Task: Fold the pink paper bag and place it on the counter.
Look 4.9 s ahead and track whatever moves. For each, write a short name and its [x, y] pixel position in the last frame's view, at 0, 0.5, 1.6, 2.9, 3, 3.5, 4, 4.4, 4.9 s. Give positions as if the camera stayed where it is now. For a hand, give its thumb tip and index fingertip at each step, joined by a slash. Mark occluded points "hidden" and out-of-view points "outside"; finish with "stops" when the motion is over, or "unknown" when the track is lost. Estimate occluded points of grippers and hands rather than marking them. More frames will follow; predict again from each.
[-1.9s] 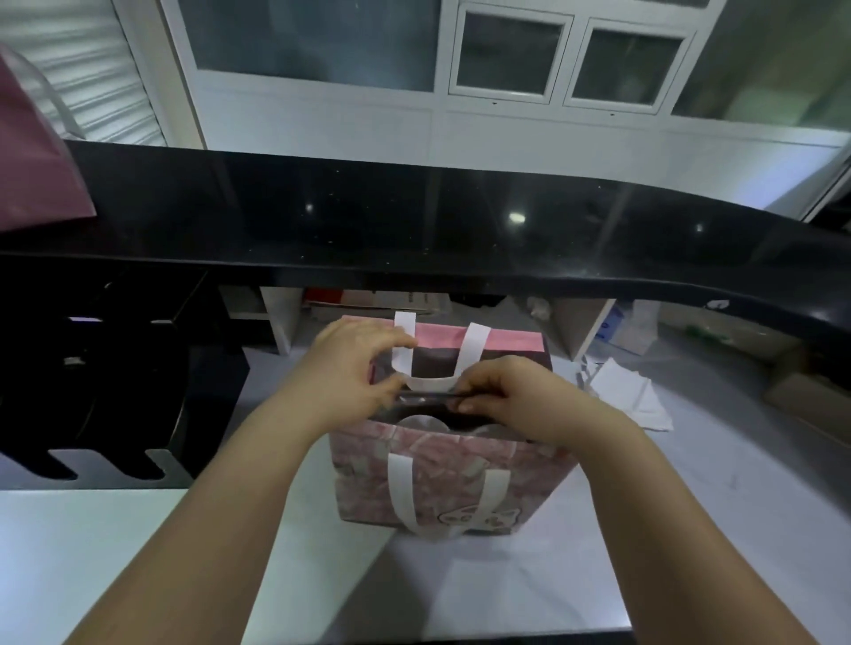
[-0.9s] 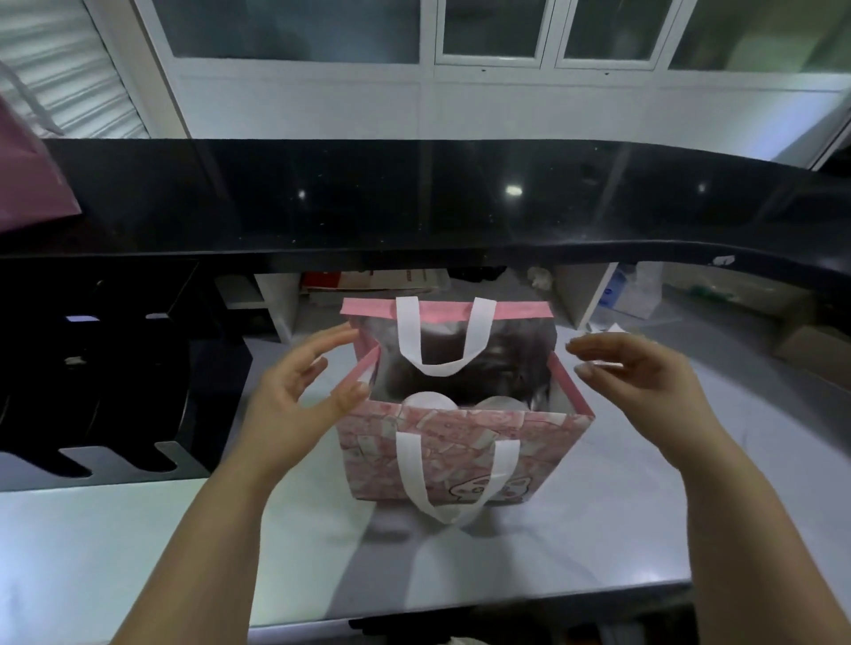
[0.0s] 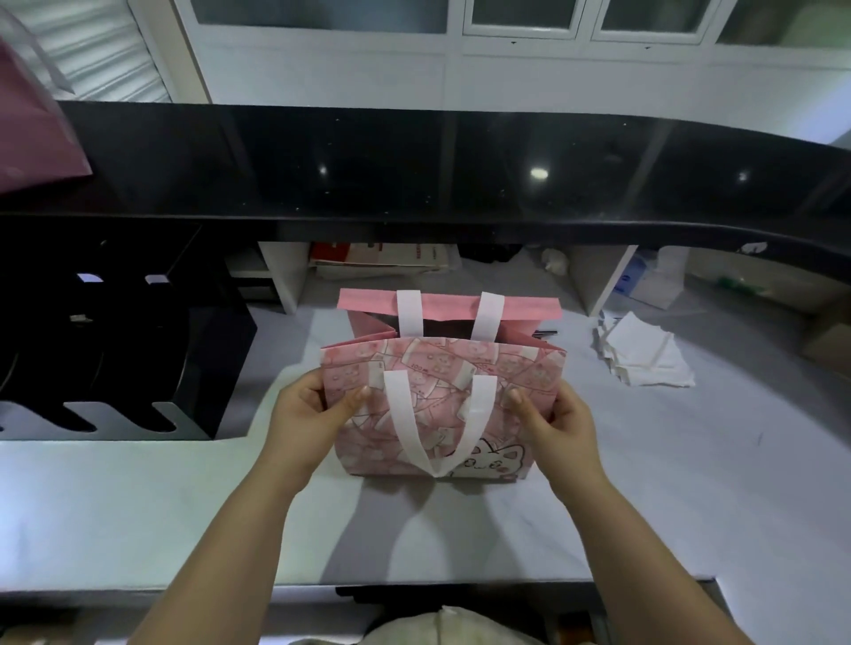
pink cat-print bag with white handles: [443, 395] [445, 399] [438, 379] [441, 373] [443, 378] [441, 381] stops
left hand: [366, 389]/[362, 367] [354, 401]/[357, 389] [362, 336]/[357, 324] [379, 331]/[368, 299] [379, 336]/[370, 304] [372, 332]/[364, 306] [369, 335]/[363, 309] [359, 345]/[355, 329] [361, 320]/[363, 315]
right hand: [510, 393]/[511, 378] [525, 392]/[523, 388] [516, 328]/[527, 318] [467, 243]/[466, 246] [473, 228]/[477, 231] [542, 368]/[539, 345] [519, 331]/[534, 321] [520, 339]/[520, 323] [523, 324]/[517, 328]

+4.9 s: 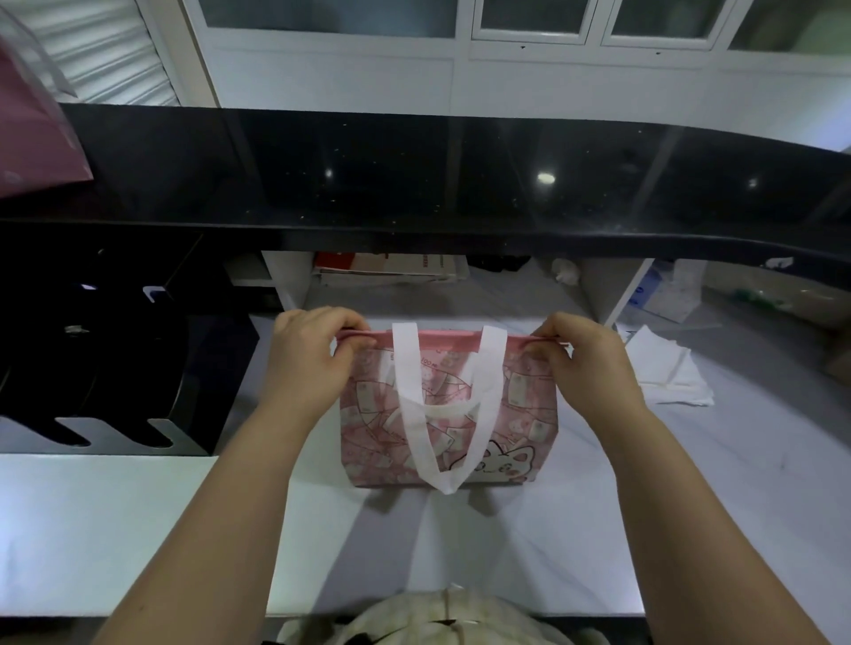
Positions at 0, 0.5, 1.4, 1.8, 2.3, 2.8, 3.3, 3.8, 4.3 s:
pink cat-print bag with white handles: [449, 408] [455, 414] [456, 427] [453, 424] [458, 380] [457, 369] [438, 325] [664, 282] hidden
left hand: [366, 336]/[369, 332] [443, 333]/[460, 333] [395, 363]/[402, 353] [356, 360]/[368, 348] [375, 424]/[361, 391] [371, 429]/[366, 401] [343, 391]/[352, 359] [453, 312]/[462, 268] unknown
right hand: [537, 342]/[531, 347] [485, 344]/[476, 343] [544, 360]/[535, 356] [566, 358]/[550, 354] [539, 420]/[555, 376] [520, 428]/[540, 391] [535, 388]/[556, 351] [835, 522]/outside unknown

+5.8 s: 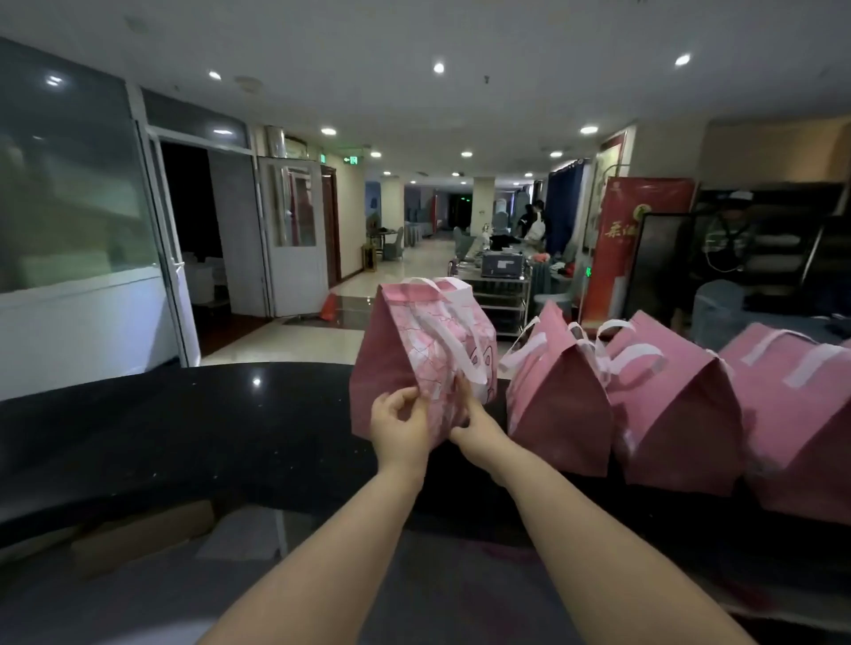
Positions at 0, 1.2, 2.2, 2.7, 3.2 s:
pink cat-print bag with white handles: [423, 359] [438, 390] stops
left hand: [424, 392]/[426, 393] [432, 382]/[425, 369] [404, 431]/[397, 434] [389, 454]/[394, 448] [391, 462]/[393, 458]
right hand: [449, 431]/[456, 367] [446, 379]/[453, 375] [454, 432]/[466, 426] [476, 456]/[473, 452] [488, 475]/[484, 463]

